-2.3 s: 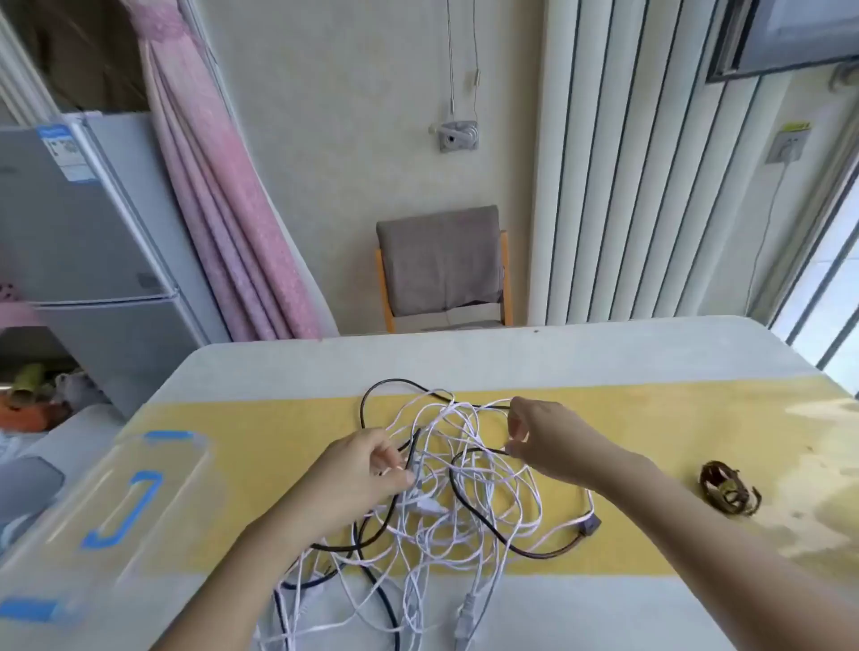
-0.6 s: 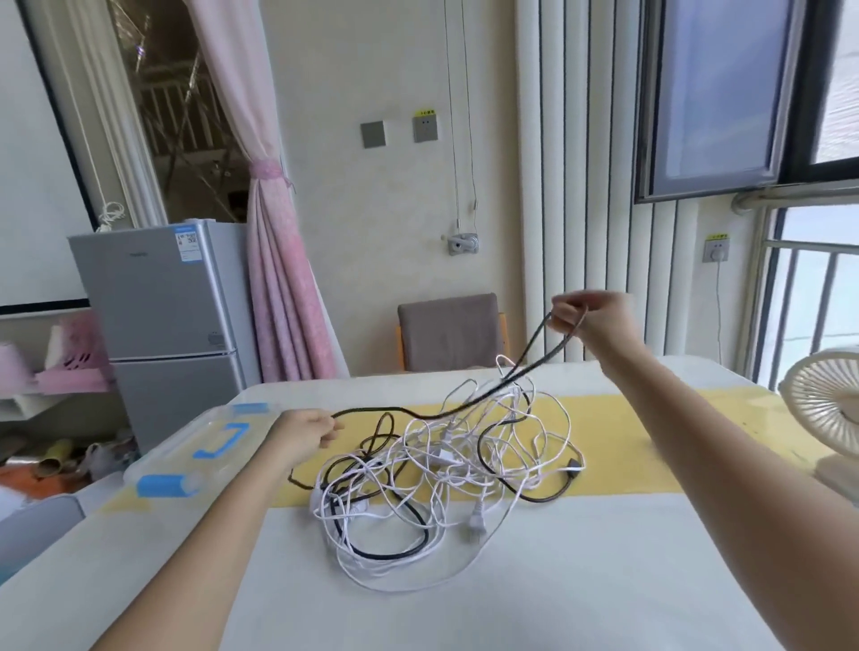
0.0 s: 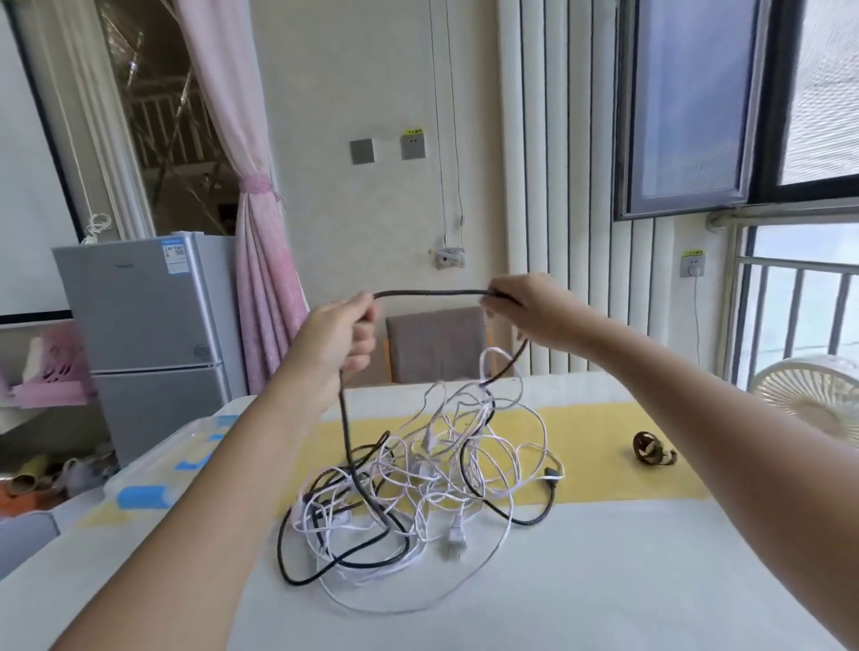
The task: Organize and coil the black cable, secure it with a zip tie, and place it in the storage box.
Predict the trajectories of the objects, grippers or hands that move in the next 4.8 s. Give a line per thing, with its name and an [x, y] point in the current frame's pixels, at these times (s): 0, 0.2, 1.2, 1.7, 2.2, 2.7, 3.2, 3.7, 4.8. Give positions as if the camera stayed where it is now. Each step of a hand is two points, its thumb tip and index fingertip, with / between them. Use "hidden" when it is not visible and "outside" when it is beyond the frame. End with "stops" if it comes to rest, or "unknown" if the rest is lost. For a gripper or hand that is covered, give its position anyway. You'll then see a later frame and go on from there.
black cable: [429, 293] [396, 334] [411, 274] [371, 363] [375, 475] [400, 465] [422, 423] [459, 438] [422, 428]
tangle of white cables: [429, 483] [444, 489] [470, 492] [461, 505] stops
left hand: [367, 293]/[370, 314] [280, 334]/[277, 342] [294, 247]/[312, 258] [313, 384]/[327, 393] [403, 442]/[355, 446] [436, 352]/[451, 371] [378, 290]/[371, 305] [448, 407]/[455, 485] unknown
right hand: [483, 298]/[493, 316] [533, 340]/[539, 361] [529, 338]/[530, 362] [523, 330]/[529, 347] [468, 357]/[503, 388] [475, 329]/[468, 347] [433, 424]/[441, 467] [500, 383]/[537, 401] [459, 430]/[478, 461]

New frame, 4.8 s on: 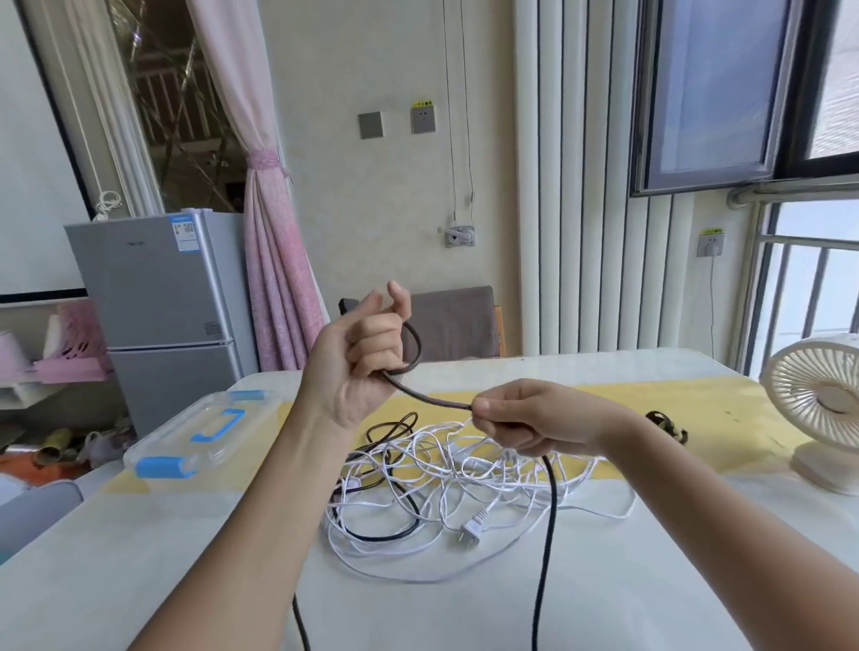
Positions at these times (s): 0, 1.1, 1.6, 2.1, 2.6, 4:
black cable: [432, 400] [435, 393] [430, 417] [453, 410] [424, 431] [456, 431]
right hand: [469, 402]/[488, 433] [450, 392]/[449, 423] [473, 419]/[509, 436] [479, 364]/[488, 385] [426, 419]/[434, 429] [509, 372]/[484, 373]

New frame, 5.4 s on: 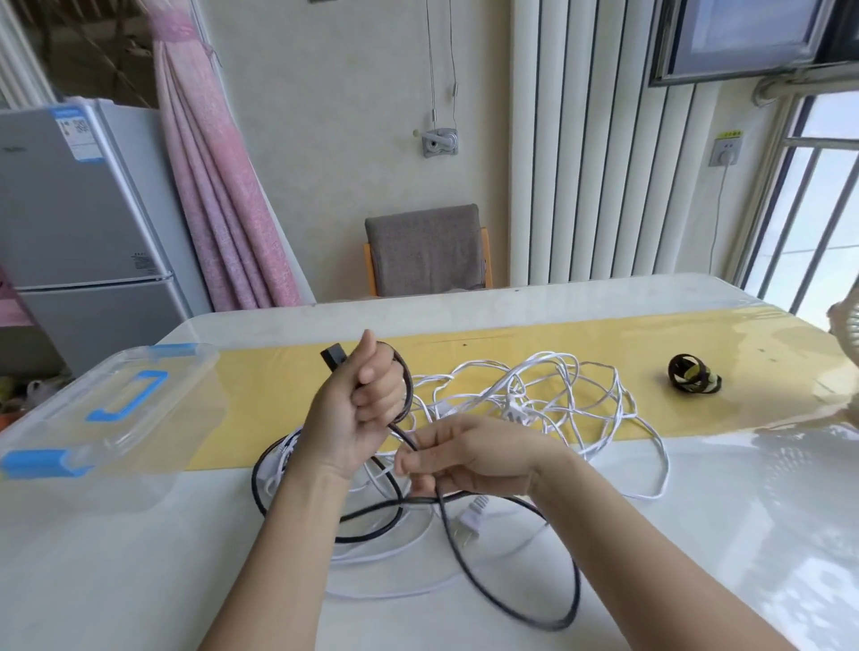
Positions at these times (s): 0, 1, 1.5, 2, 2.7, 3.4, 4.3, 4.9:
black cable: [403, 430] [390, 393] [345, 401] [379, 426] [393, 398] [344, 388] [370, 429] [370, 439]
left hand: [383, 329]/[376, 380] [395, 338]/[427, 378] unknown
right hand: [401, 465]/[397, 476] [402, 405]/[400, 428] [411, 451]/[448, 478] [500, 338]/[471, 363] [446, 371]/[400, 363] [426, 414]/[478, 443] [576, 327]/[567, 328] [581, 284]/[536, 261]

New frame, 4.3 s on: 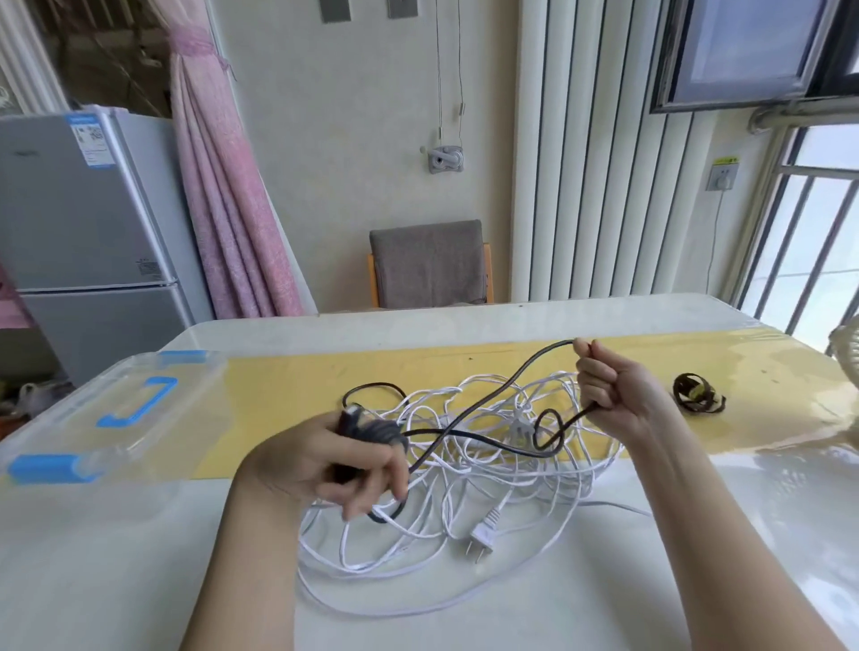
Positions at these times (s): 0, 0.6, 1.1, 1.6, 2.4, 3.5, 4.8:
black cable: [387, 440] [387, 450] [367, 385] [407, 425] [404, 392] [419, 419] [310, 370]
left hand: [402, 451]/[412, 489] [410, 486]/[433, 490] [393, 384]/[412, 398] [433, 432]/[439, 473] [422, 352]/[457, 360] [453, 438]/[457, 455] [276, 336]/[283, 336]
right hand: [590, 344]/[579, 344] [596, 302]/[553, 279] [494, 409]/[467, 361] [433, 440]/[458, 438] [433, 391]/[430, 408] [471, 369]/[508, 401] [528, 344]/[491, 409]

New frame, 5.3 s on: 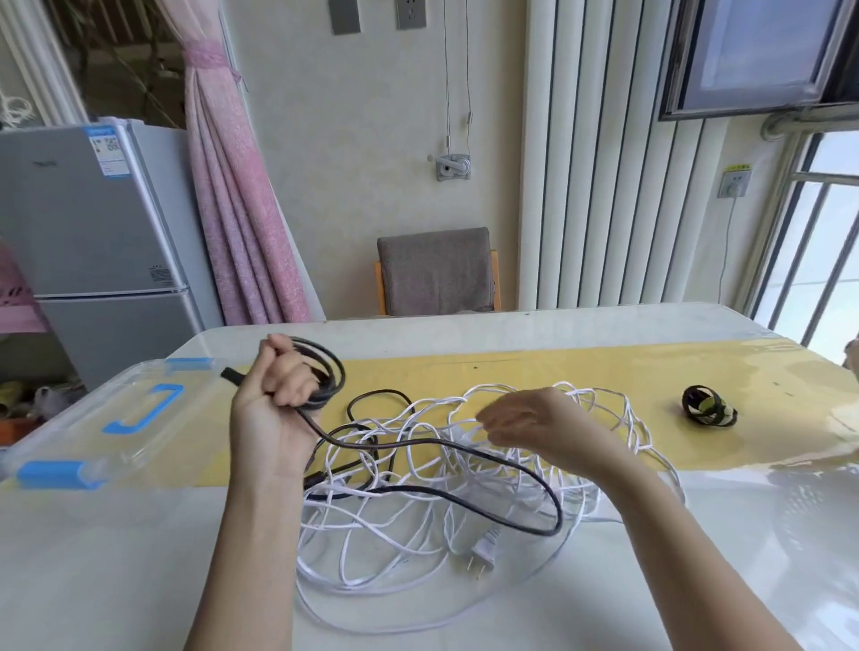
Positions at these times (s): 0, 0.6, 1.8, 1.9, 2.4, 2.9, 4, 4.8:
black cable: [315, 380] [363, 379] [415, 424] [442, 431] [420, 401] [360, 388] [395, 404] [301, 372]
left hand: [282, 340]/[291, 337] [332, 324]/[348, 349] [434, 409]/[447, 421] [473, 437]/[476, 462] [421, 365]/[453, 398] [353, 353]/[367, 352] [395, 356]/[438, 377] [293, 349]/[297, 341]
right hand: [485, 438]/[478, 434] [429, 466]/[410, 480] [459, 411]/[495, 429] [490, 373]/[503, 402] [430, 410]/[424, 447] [445, 433]/[480, 466] [450, 390]/[412, 408] [458, 431]/[494, 456]

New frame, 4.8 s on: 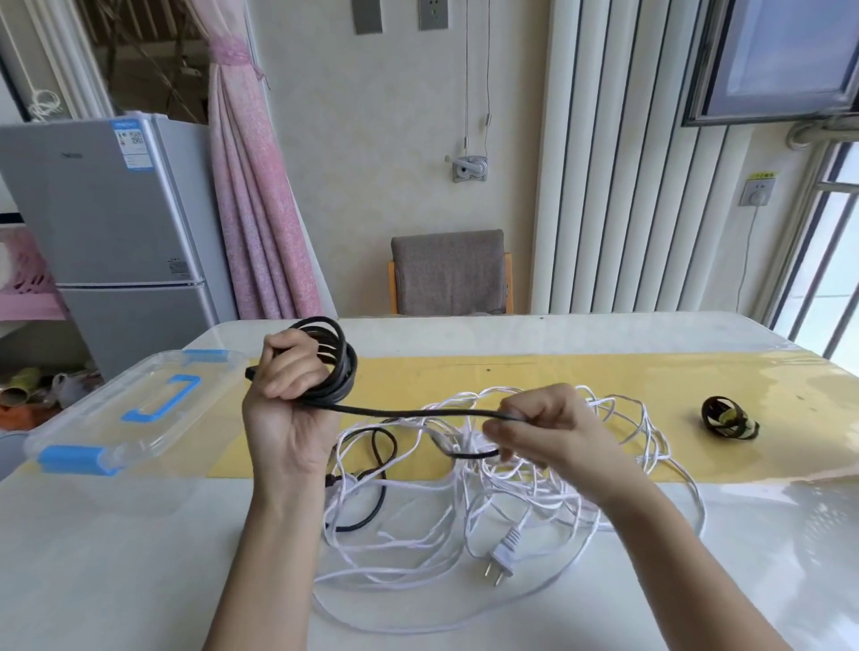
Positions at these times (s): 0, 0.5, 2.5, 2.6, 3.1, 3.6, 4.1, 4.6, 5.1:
black cable: [322, 368] [405, 456] [408, 470] [425, 482] [387, 386] [373, 375] [316, 376] [422, 441] [429, 392]
left hand: [313, 344]/[318, 336] [412, 417]/[433, 452] [419, 483]/[383, 491] [454, 496]/[427, 510] [412, 355]/[421, 405] [356, 339]/[379, 343] [302, 353]/[316, 335] [430, 439]/[421, 463] [465, 378]/[449, 428]
right hand: [478, 433]/[514, 460] [549, 362]/[592, 397] [659, 319]/[655, 362] [636, 324]/[622, 347] [590, 361]/[533, 355] [420, 482]/[394, 464] [482, 419]/[528, 446] [568, 352]/[538, 337] [529, 388]/[484, 389]

